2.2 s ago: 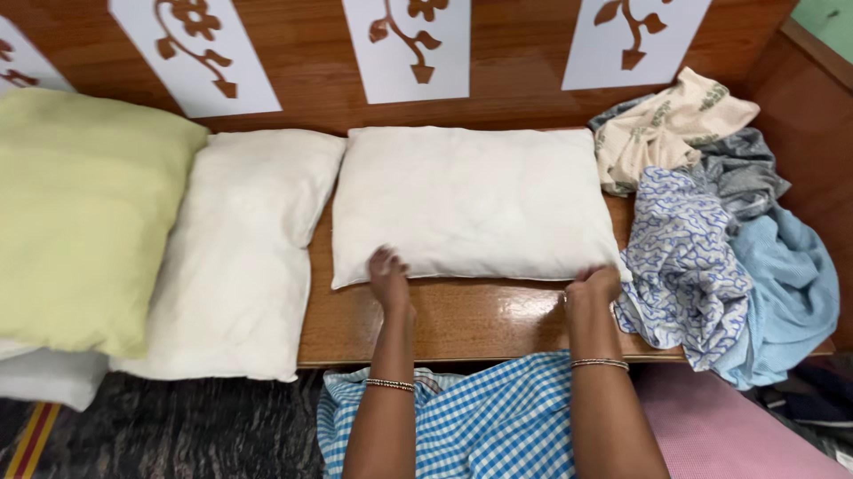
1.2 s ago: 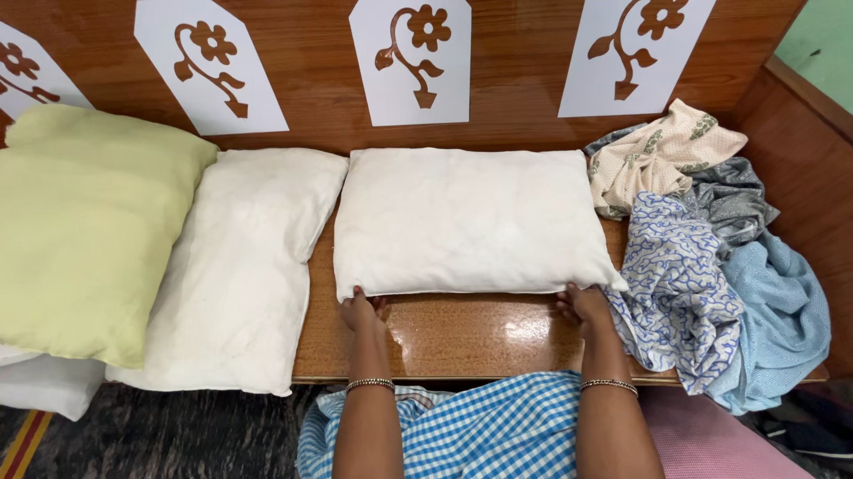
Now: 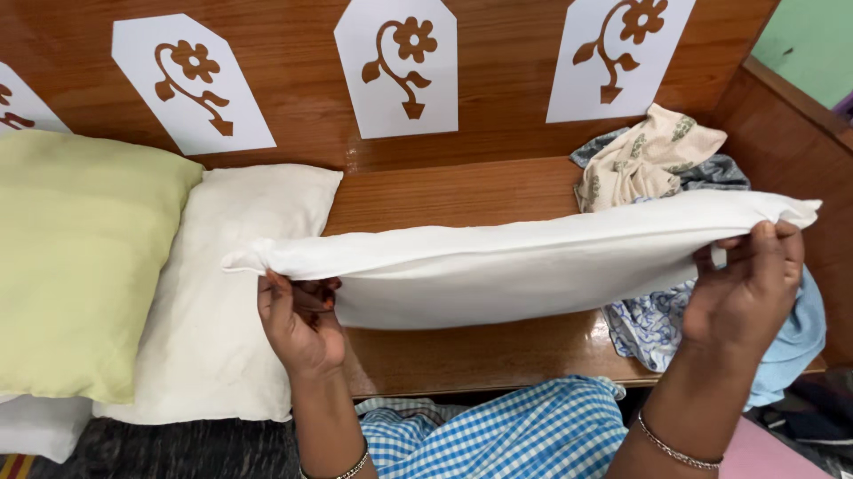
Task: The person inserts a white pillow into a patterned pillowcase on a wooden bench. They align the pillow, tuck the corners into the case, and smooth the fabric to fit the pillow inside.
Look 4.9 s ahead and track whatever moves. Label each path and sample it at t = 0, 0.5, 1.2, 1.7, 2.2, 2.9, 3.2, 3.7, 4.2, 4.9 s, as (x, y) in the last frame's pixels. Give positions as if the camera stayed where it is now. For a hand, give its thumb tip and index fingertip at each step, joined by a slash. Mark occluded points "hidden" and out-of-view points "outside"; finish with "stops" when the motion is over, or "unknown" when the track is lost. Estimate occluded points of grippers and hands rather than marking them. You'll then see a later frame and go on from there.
white pillow: (520, 263) (458, 250) (461, 239) (453, 235) (455, 227) (508, 246) (503, 243) (474, 239) (461, 251) (478, 256)
left hand: (275, 271)/(291, 259) (377, 277)/(377, 270) (400, 319)/(406, 314) (380, 314)/(384, 312) (364, 286)/(374, 289) (317, 265)/(326, 258) (316, 275)/(328, 258) (361, 267)/(359, 283) (365, 276)/(331, 266) (341, 278)/(344, 282)
right hand: (757, 235)/(759, 231) (588, 258)/(588, 249) (560, 285)/(549, 287) (554, 284)/(544, 289) (565, 260)/(562, 264) (676, 226)/(672, 220) (700, 232)/(696, 225) (600, 266)/(590, 273) (513, 292)/(515, 272) (526, 261)/(523, 259)

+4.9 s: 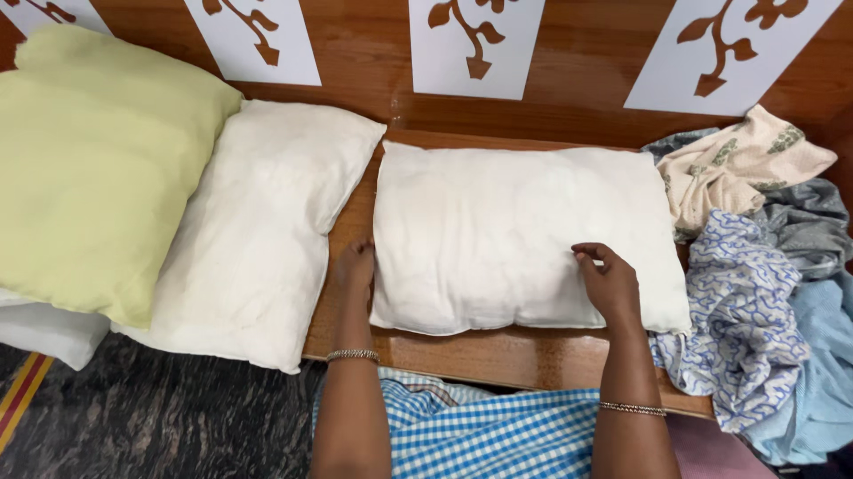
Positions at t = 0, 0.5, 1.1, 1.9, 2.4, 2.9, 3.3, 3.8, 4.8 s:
white pillow: (524, 239) (499, 245) (531, 249) (523, 249) (506, 254) (507, 259) (510, 259) (502, 265) (510, 232)
left hand: (373, 241)/(375, 245) (349, 250)/(346, 249) (396, 234)/(396, 235) (379, 222)/(379, 217) (349, 235)/(353, 234) (336, 231)/(336, 238) (356, 212)/(360, 213) (356, 242)/(339, 260) (367, 268)/(371, 261)
right hand: (581, 256)/(577, 252) (567, 266)/(571, 258) (561, 253)/(559, 248) (562, 257)/(563, 254) (558, 260)/(557, 259) (554, 253)/(554, 246) (556, 255)/(556, 252) stops

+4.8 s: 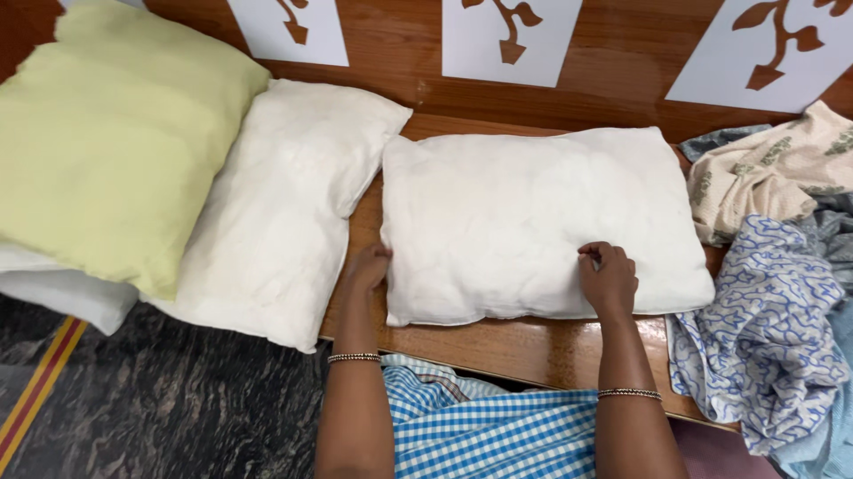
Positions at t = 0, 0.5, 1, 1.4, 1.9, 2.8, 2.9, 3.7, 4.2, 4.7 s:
white pillow: (540, 226) (550, 222) (537, 218) (547, 215) (540, 216) (528, 222) (539, 225) (508, 235) (519, 241) (493, 246)
left hand: (388, 253)/(393, 247) (388, 240)/(384, 243) (395, 269)/(384, 249) (405, 246)/(392, 229) (370, 251)/(368, 253) (575, 250)/(583, 236) (586, 247)/(592, 236) (611, 265)/(611, 242) (594, 265)/(591, 242) (644, 286)/(643, 249)
right hand: (583, 257)/(584, 253) (585, 259)/(588, 250) (581, 260)/(579, 253) (587, 259)/(584, 253) (588, 259)/(584, 254) (692, 288)/(695, 291) (725, 273)/(719, 275) (661, 277)/(652, 289) (684, 296)/(685, 299) (656, 280)/(640, 283)

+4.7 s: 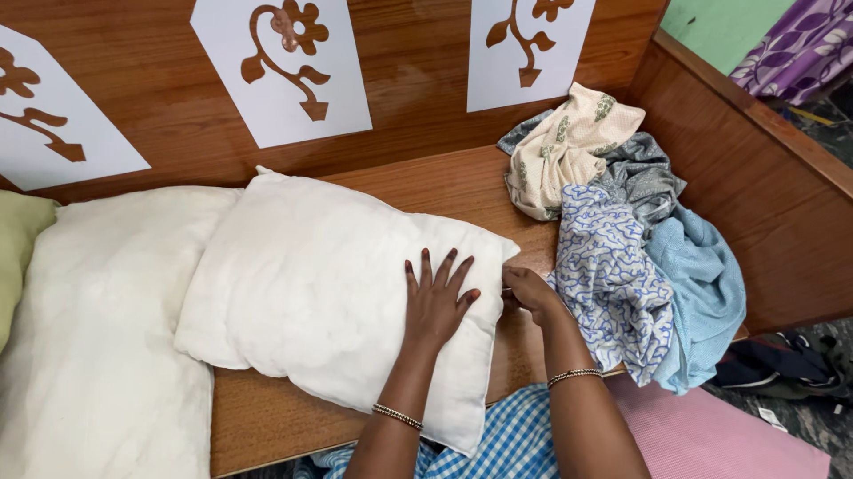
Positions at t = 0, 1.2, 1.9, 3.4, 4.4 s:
white pillow: (346, 299) (363, 292) (373, 277) (383, 308) (385, 298)
left hand: (479, 287)/(468, 255) (485, 294)/(478, 264) (455, 294)/(444, 258) (420, 325)/(382, 278) (450, 289)/(444, 261)
right hand: (500, 271)/(491, 279) (528, 276)/(524, 287) (530, 260)/(534, 266) (407, 280)/(412, 249) (507, 224)/(528, 208)

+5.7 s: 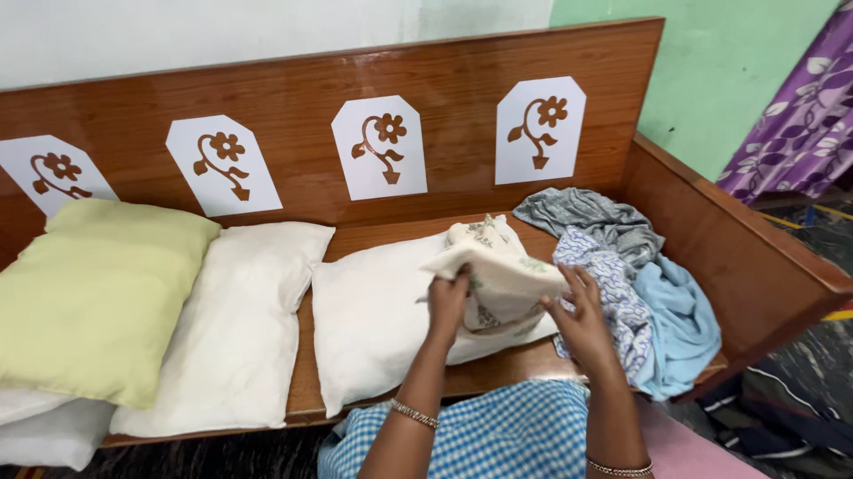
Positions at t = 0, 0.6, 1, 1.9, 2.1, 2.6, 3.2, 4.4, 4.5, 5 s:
cream pillowcase with green motifs: (493, 277) (580, 251) (654, 250) (693, 319) (703, 297) (745, 309) (608, 295) (611, 114) (561, 214) (525, 266)
left hand: (470, 267)/(471, 269) (565, 293)/(543, 268) (643, 249)/(628, 228) (792, 263)/(760, 221) (694, 272)/(690, 248) (507, 251)/(509, 242) (633, 232)/(623, 205) (450, 221)/(443, 235) (417, 299)/(410, 292) (422, 226)/(427, 209)
right hand: (543, 296)/(559, 263) (676, 248)/(673, 235) (843, 246)/(820, 238) (828, 223)/(833, 206) outside outside (680, 232)/(674, 216) (704, 265)/(693, 264) (658, 357)/(654, 360) (530, 344)/(532, 308)

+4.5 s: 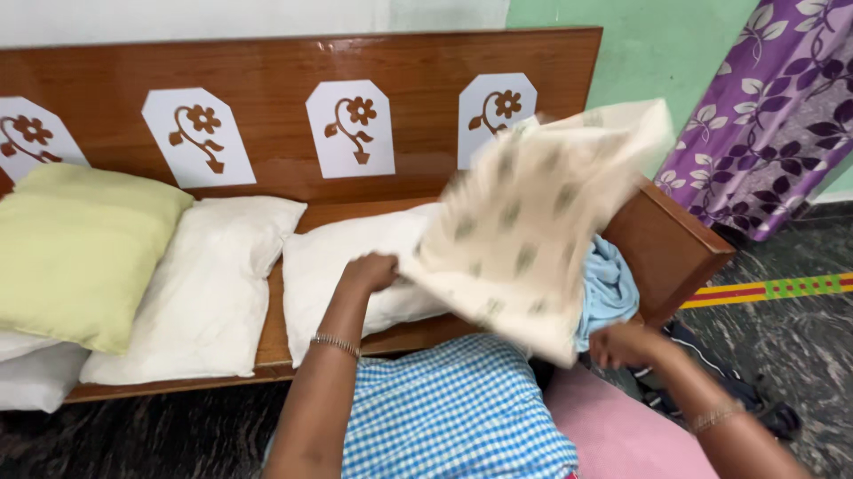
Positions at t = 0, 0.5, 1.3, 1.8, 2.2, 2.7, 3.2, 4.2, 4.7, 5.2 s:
white pillow: (373, 273) (373, 273) (373, 273) (373, 273) (373, 273) (373, 273) (373, 273) (390, 258) (440, 229) hidden
cream pillowcase with green motifs: (526, 226) (493, 266) (379, 261) (396, 282) (350, 185) (334, 261) (358, 175) (328, 234) (321, 235) (318, 249)
left hand: (400, 275)/(395, 270) (409, 213)/(414, 202) (337, 201)/(339, 187) (290, 254)/(273, 265) (219, 147)/(223, 158) (237, 278)/(241, 282) (283, 147)/(288, 144) (352, 276)/(330, 259) (335, 285)/(313, 264) (340, 299)/(328, 280)
right hand: (590, 339)/(589, 344) (489, 322)/(494, 296) (463, 307)/(461, 291) (519, 240)/(519, 230) (471, 165)/(466, 161) (386, 312)/(388, 299) (449, 187)/(450, 176) (436, 280)/(465, 301) (486, 231)/(519, 234) unknown

